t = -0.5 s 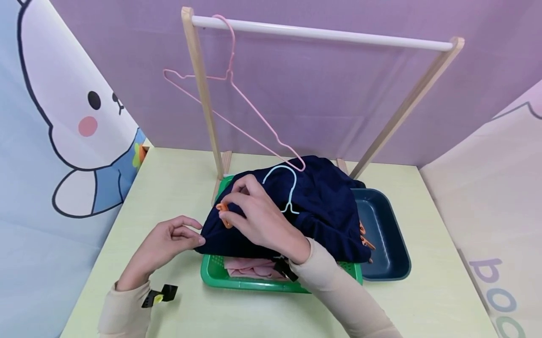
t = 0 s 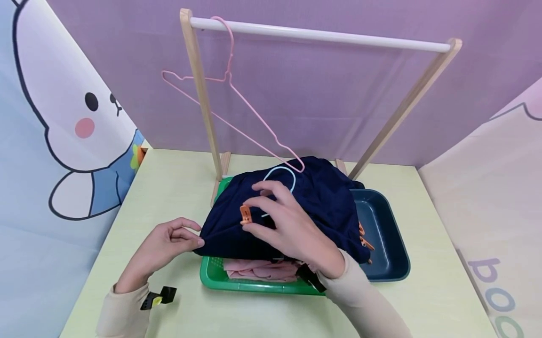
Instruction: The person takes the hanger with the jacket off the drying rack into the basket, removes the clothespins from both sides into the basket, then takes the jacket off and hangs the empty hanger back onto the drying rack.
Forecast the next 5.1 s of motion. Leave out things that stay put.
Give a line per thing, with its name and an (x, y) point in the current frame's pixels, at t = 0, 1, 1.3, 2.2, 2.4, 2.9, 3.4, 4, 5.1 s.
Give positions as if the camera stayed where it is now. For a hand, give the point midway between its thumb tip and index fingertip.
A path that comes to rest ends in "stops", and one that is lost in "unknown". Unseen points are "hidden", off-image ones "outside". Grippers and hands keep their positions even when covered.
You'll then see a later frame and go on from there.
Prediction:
orange clothespin: (246, 214) (372, 211) (374, 218) (370, 212) stops
navy blue jacket: (300, 205) (292, 212) (290, 214) (289, 214) (290, 215) (290, 213) (290, 209) (291, 211) (283, 207)
light blue wire hanger: (286, 188) (288, 205) (288, 210) (288, 211) (289, 210) (294, 205) (292, 208) (290, 214) (258, 210)
right hand: (243, 218) (372, 212) (375, 217) (343, 239) (342, 237) (345, 235) (344, 234) (335, 230) (313, 225)

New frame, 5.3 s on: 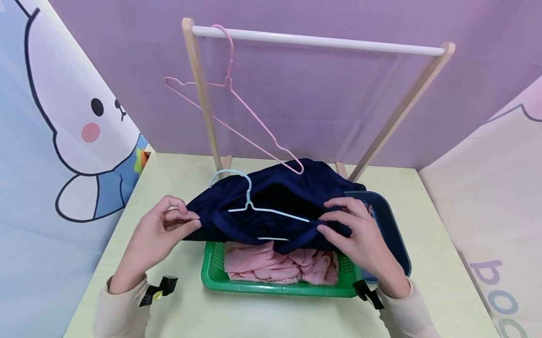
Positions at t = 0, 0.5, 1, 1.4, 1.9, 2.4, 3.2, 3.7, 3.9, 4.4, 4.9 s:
navy blue jacket: (278, 207) (274, 207) (276, 207) (278, 207) (281, 207) (283, 208) (290, 209) (286, 210) (287, 211) (283, 223) (283, 223)
light blue wire hanger: (249, 207) (244, 208) (243, 207) (238, 201) (264, 209) (293, 209) (346, 213) (374, 215) (391, 213) (405, 207) (409, 184)
left hand: (190, 220) (184, 219) (182, 219) (181, 218) (199, 221) (226, 220) (271, 227) (266, 227) (253, 222) (209, 216) (204, 225)
right hand: (319, 227) (338, 235) (347, 240) (344, 247) (332, 223) (307, 210) (355, 218) (392, 219) (409, 220) (423, 215) (427, 192)

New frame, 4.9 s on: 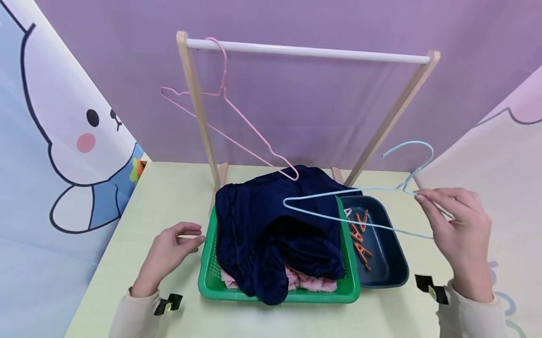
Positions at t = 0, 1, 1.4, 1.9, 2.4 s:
light blue wire hanger: (402, 188) (365, 133) (356, 105) (343, 91) hidden
right hand: (420, 196) (375, 144) (362, 119) (350, 105) unknown

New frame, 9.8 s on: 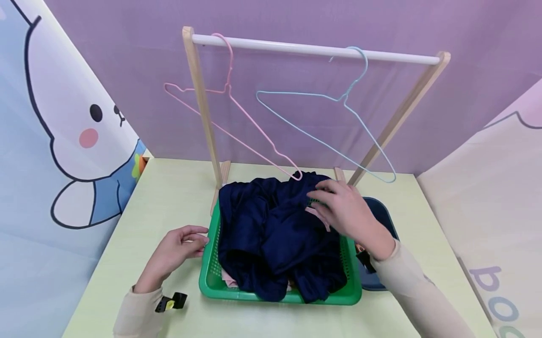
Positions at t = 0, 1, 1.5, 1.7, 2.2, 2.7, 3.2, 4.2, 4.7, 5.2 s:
right hand: (308, 202) (308, 175) (316, 183) (309, 197) (271, 254) (275, 245) (339, 192) (358, 195) (306, 209) (264, 253)

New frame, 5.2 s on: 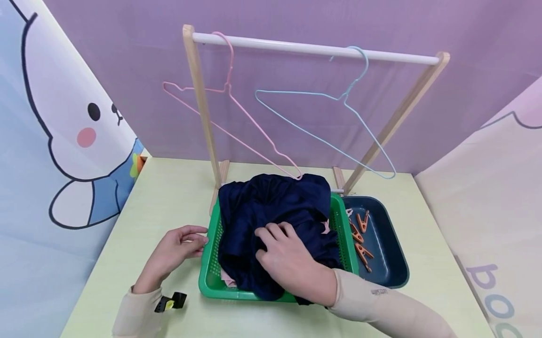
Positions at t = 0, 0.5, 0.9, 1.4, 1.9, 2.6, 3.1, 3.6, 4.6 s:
navy blue jacket: (276, 227) (277, 232) (277, 232) (279, 236) (279, 233) (274, 236) (271, 233) (277, 241) (275, 242)
right hand: (264, 253) (268, 247) (306, 185) (308, 176) (307, 184) (269, 278) (263, 249) (241, 185) (243, 187)

